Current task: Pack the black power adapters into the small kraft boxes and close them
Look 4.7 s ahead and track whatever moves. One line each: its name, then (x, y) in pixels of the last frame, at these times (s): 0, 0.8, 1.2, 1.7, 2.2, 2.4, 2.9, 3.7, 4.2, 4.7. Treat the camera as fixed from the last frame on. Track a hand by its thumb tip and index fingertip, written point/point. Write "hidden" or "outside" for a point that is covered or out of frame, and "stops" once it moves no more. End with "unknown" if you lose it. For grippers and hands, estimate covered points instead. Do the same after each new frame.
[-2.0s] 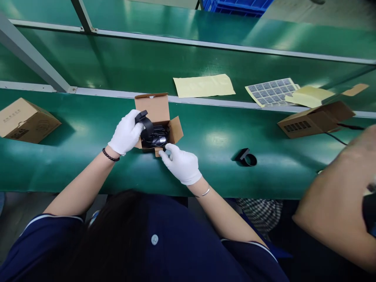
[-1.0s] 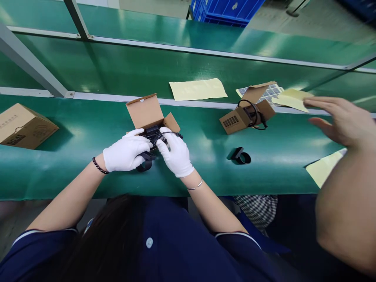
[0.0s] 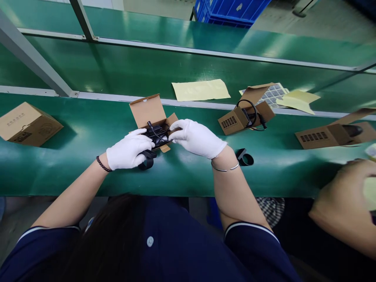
black plastic ring holder: (146, 161) (150, 152) (149, 154) (160, 133) (155, 135) hidden hidden hidden hidden hidden
left hand: (143, 153)/(153, 155) (144, 147)/(148, 147) (151, 149)/(148, 149) (159, 137)/(159, 129) (156, 155)/(150, 136) (159, 145)/(160, 133) (148, 139)/(144, 124) (150, 145)/(148, 130) (151, 142)/(147, 131) (152, 139)/(145, 132)
right hand: (173, 139)/(168, 141) (159, 137)/(160, 135) (159, 141)/(159, 143) (159, 131)/(157, 125) (156, 128)/(155, 129) (163, 125)/(157, 126) (172, 120)/(165, 121) (153, 143)/(150, 138) (152, 142)/(149, 137) (153, 140)/(150, 134)

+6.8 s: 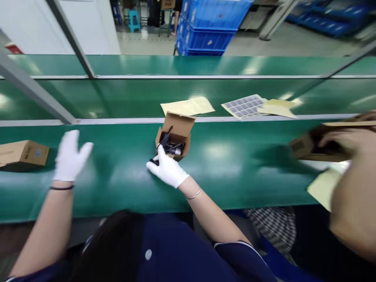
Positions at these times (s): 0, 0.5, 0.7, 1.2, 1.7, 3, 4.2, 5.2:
small kraft box: (174, 139) (127, 158) (127, 158) (67, 150) (37, 137) (37, 137) hidden hidden
small kraft box: (320, 144) (320, 144) (320, 144) (320, 144) (196, 140) (140, 157) (140, 156) (135, 157)
black plastic ring holder: (154, 163) (116, 155) (117, 155) hidden hidden hidden hidden hidden
black plastic ring holder: hidden (219, 136) (219, 136) (219, 136) hidden (153, 154) (147, 159) (137, 160)
black power adapter with cable: (171, 146) (120, 167) (121, 168) (58, 154) hidden (21, 139) hidden hidden
black power adapter with cable: hidden hidden hidden hidden (197, 143) (142, 165) (146, 164) (139, 166)
left hand: (88, 143)/(76, 129) (115, 157)/(116, 150) (117, 159)/(118, 153) (80, 145)/(89, 138) (100, 152)/(99, 142) (134, 158)/(137, 154) (140, 160)/(145, 157) (128, 173)/(131, 170)
right hand: (148, 164)/(155, 146) (116, 158)/(126, 159) (121, 160)/(130, 162) (156, 147)/(155, 142) (209, 138)/(209, 134) (162, 151)/(157, 142) (158, 156)/(153, 157) (145, 155)/(149, 156)

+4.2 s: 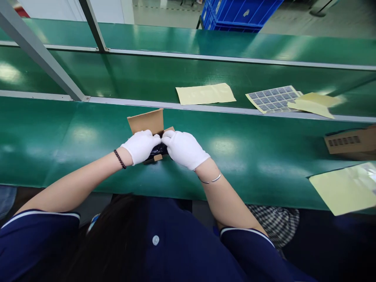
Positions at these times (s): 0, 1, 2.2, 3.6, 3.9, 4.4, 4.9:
small kraft box: (153, 141) (149, 142) (159, 138) (159, 139) (158, 135) (87, 123) (65, 124)
small kraft box: (352, 143) (352, 143) (352, 143) (352, 143) (352, 143) (352, 143) (167, 142)
black plastic ring holder: (160, 145) (149, 145) hidden hidden hidden hidden hidden
black power adapter with cable: (156, 150) (149, 151) (159, 142) hidden hidden hidden hidden
black power adapter with cable: hidden hidden hidden hidden (236, 129) (236, 129) (165, 145)
left hand: (151, 145)/(155, 143) (139, 156)/(141, 154) (148, 153)/(158, 151) (154, 157)/(151, 149) (157, 154)/(156, 148) (117, 127)/(113, 129) unknown
right hand: (169, 144)/(164, 143) (156, 141)/(160, 142) (165, 138)/(168, 121) (157, 156)/(156, 151) (160, 148)/(164, 132) (244, 126)/(247, 119) (180, 144)/(174, 133)

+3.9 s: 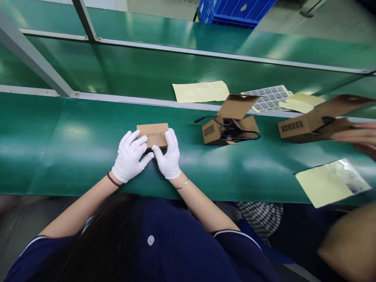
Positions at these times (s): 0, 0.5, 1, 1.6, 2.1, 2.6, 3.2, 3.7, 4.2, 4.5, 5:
small kraft box: (153, 137) (74, 123) (48, 125) stops
small kraft box: (229, 128) (229, 128) (161, 141) (152, 142) (155, 148) (151, 137) (146, 133) (144, 143) (147, 146) (146, 145) (150, 144)
black plastic ring holder: hidden hidden hidden hidden hidden hidden hidden hidden hidden (158, 141) (177, 136)
black power adapter with cable: (233, 129) (233, 129) (161, 146) (151, 144) (188, 121) (185, 126) (166, 117) (155, 146) (157, 151) (154, 153) (157, 152)
left hand: (152, 155)/(151, 148) (109, 126)/(105, 129) unknown
right hand: (156, 148)/(160, 132) (239, 125)/(242, 118) (176, 144)/(169, 133) (163, 137)/(161, 133) (197, 124)/(197, 105) (182, 136)/(176, 114) (159, 123)/(159, 107) (155, 141)/(156, 142) (161, 146)/(154, 150) (162, 141)/(152, 137) (176, 127)/(169, 121)

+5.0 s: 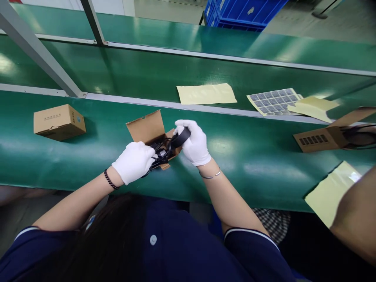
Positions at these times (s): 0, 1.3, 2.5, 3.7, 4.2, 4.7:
black plastic ring holder: (180, 137) (176, 164) (163, 133) (156, 144) (151, 148) hidden
black power adapter with cable: (160, 152) (157, 153) (160, 150) (159, 153) (151, 155) (167, 147)
right hand: (180, 128)/(172, 122) (177, 153)/(161, 144) (171, 130)/(162, 120) (163, 144)/(160, 144) (157, 148)/(160, 147) (175, 138)/(175, 120)

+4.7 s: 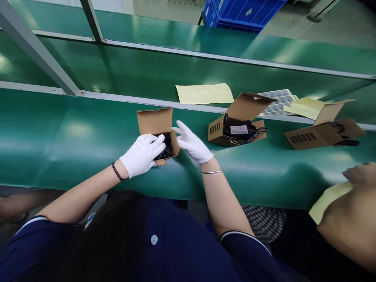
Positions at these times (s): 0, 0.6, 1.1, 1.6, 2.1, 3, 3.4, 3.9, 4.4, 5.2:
black power adapter with cable: (166, 146) (159, 140) (157, 139) (158, 144) (157, 147) hidden hidden hidden hidden hidden
left hand: (154, 159)/(163, 146) (152, 155)/(161, 146) (155, 160)/(131, 122) (155, 162)/(138, 122) (156, 160)/(142, 124) (149, 155)/(147, 138) (151, 158)/(153, 145) (156, 154)/(164, 144) (158, 154)/(163, 147) (160, 159)/(163, 147)
right hand: (173, 137)/(174, 119) (158, 146)/(175, 118) (164, 140)/(158, 131) (158, 139)/(156, 139) (157, 142)/(154, 144) (173, 148)/(166, 136) (165, 155)/(162, 146) (165, 157)/(164, 146) (163, 158)/(163, 152) (157, 160)/(156, 152)

